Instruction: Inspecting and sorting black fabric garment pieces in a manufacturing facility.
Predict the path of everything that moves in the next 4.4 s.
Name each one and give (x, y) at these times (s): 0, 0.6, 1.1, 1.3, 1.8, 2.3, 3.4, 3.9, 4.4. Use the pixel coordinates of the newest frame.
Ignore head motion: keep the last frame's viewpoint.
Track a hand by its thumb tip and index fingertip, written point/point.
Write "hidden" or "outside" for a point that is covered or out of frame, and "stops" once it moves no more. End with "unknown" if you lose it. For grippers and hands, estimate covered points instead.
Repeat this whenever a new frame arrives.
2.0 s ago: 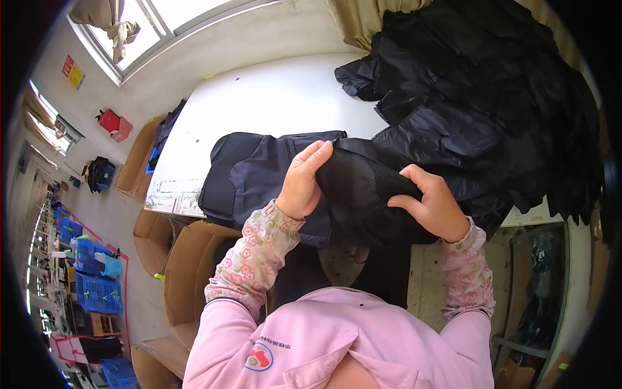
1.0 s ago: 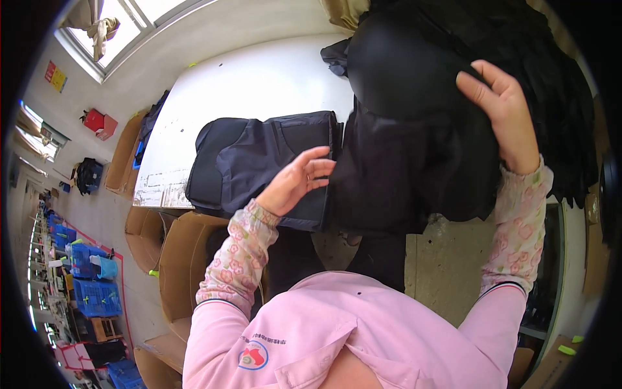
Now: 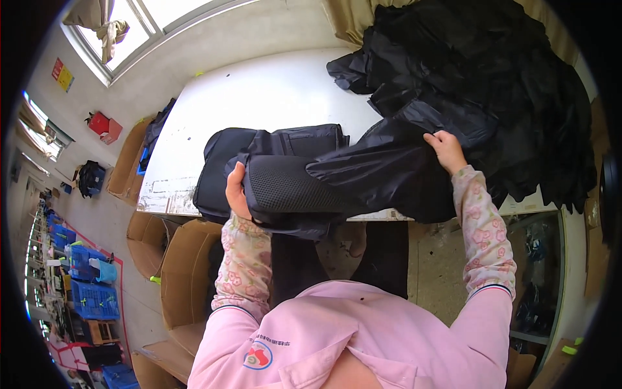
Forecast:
black fabric panel with mesh ends: (350, 180) (348, 178) (285, 140) (269, 162) (261, 159) (260, 177) (268, 172) stops
black fabric panel with mesh ends: (452, 119) (452, 119) (452, 119) (452, 119) (452, 119) (452, 119) (397, 110) (409, 171) (411, 215)
left hand: (231, 167)/(262, 164) (235, 156)/(267, 161) (305, 167)/(314, 165) (315, 193)/(325, 191) (188, 160)/(190, 163) (324, 212)/(318, 179) (376, 139)/(379, 120) (363, 141)/(379, 142) (361, 205)/(377, 182)
right hand: (420, 134)/(427, 140) (442, 119)/(437, 120) (194, 5)/outside (163, 45)/(202, 14) (326, 144)/(336, 118) (327, 178)/(338, 161) (408, 132)/(403, 115) (433, 137)/(432, 130) (403, 159)/(398, 148)

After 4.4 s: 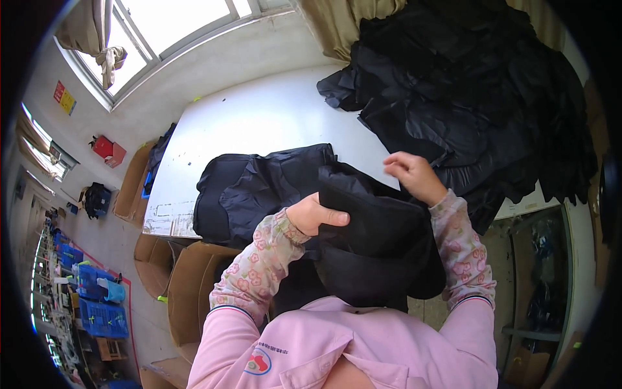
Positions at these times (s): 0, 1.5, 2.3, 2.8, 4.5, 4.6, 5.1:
black fabric panel with mesh ends: (377, 233) (356, 228) (399, 204) (384, 190) (412, 141) (416, 124) (342, 170)
left hand: (347, 223)/(364, 199) (334, 169)/(339, 159) (306, 172)/(317, 173) (363, 219)/(381, 227) (314, 233)/(316, 236) (314, 193)/(331, 202) (297, 176)/(314, 170)
right hand: (392, 174)/(388, 163) (397, 206)/(405, 198) (441, 124)/(438, 126) (366, 48)/(352, 57) (443, 56)/(436, 61) (396, 24)/(389, 32) outside

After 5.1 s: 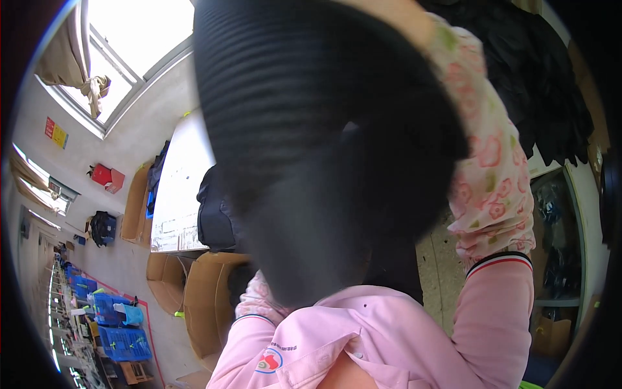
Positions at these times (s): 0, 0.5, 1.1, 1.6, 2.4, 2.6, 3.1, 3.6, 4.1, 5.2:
black fabric panel with mesh ends: (326, 156) (251, 207) (266, 185) (258, 194) stops
black fabric panel with mesh ends: (419, 123) (419, 123) (419, 123) (419, 123) (389, 154) (380, 192) (394, 150) (386, 206) (392, 215) (396, 182)
left hand: (293, 172)/(309, 164) (203, 202)/(192, 194) (317, 228)/(309, 195) (311, 227)/(303, 196) (337, 127)/(362, 144) (369, 151)/(376, 155) (364, 157)/(372, 152) (369, 203)/(373, 191) (349, 237)/(380, 214) (316, 157)/(329, 167)
right hand: outside (320, 196)/(325, 179) (331, 139)/(337, 142) (398, 169)/(408, 147) (386, 207)/(379, 203) (368, 243)/(362, 240) (400, 148)/(394, 96) (395, 158)/(384, 137) (414, 153)/(406, 133) (424, 121)/(429, 120)

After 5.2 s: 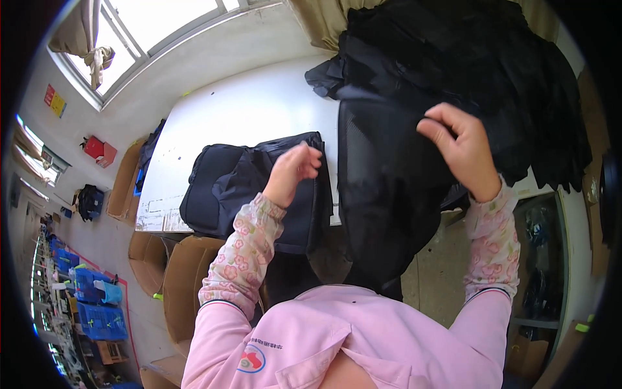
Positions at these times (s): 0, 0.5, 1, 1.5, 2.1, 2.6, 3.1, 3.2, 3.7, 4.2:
black fabric panel with mesh ends: (389, 185) (400, 153) (347, 203) (401, 123) (377, 147) (409, 146) (327, 150) (305, 160) (298, 116) (257, 189)
left hand: (310, 152)/(321, 163) (365, 220)/(380, 211) (294, 155)/(327, 153) (301, 133)/(284, 93) (367, 96)/(351, 72) (310, 57)/(299, 56) (375, 209)/(391, 211) (364, 199)/(381, 200) (219, 161)/(230, 156) (205, 189)/(191, 188)
right hand: (423, 128)/(428, 127) (472, 65)/(457, 59) (410, 177)/(417, 174) (457, 115)/(452, 102) (485, 127)/(487, 121) (432, 94)/(418, 93) (246, 16)/(245, 28) (226, 18)/(228, 34) outside (314, 204)/(323, 191)

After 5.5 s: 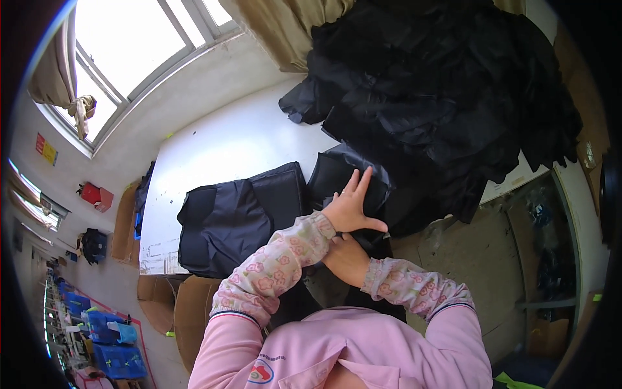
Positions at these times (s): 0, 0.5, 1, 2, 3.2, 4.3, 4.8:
black fabric panel with mesh ends: (350, 185) (355, 223) (375, 251) (336, 260) (380, 195) (294, 169) (249, 192)
left hand: (380, 226)/(366, 169) (324, 192)/(332, 186) (328, 291)/(360, 268) (296, 182)/(305, 191) (355, 217)/(372, 209) (325, 189)/(330, 191) (337, 211)/(345, 214)
right hand: (327, 259)/(320, 251) (387, 206)/(399, 169) (394, 190)/(396, 187) (375, 218)/(383, 207) (438, 108)/(418, 108) (232, 24)/(234, 47) (147, 77)/(170, 83)

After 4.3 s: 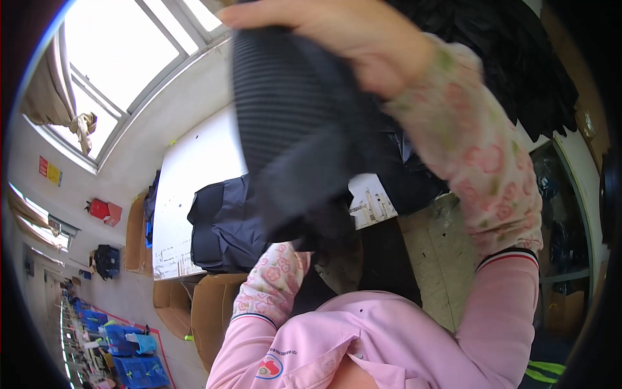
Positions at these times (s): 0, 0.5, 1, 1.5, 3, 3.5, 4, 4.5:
black fabric panel with mesh ends: (301, 146) (260, 170) (246, 195) (247, 228) (243, 331) hidden hidden hidden
stack of black fabric panels: (225, 230) (225, 230) (225, 230) (223, 237) (245, 332) hidden hidden hidden
left hand: (332, 172)/(337, 174) (346, 193)/(354, 194) (185, 213)/(175, 193) (230, 278)/(238, 274) (279, 368)/(275, 379) (233, 259)/(232, 254) (313, 228)/(312, 225) (310, 234)/(310, 231)
right hand: (237, 14)/(239, 34) (162, 65)/(182, 71) (302, 173)/(312, 153) (292, 178)/(297, 151) (281, 315)/(272, 308) (395, 144)/(400, 126) (408, 102)/(407, 75) (416, 55)/(396, 39)

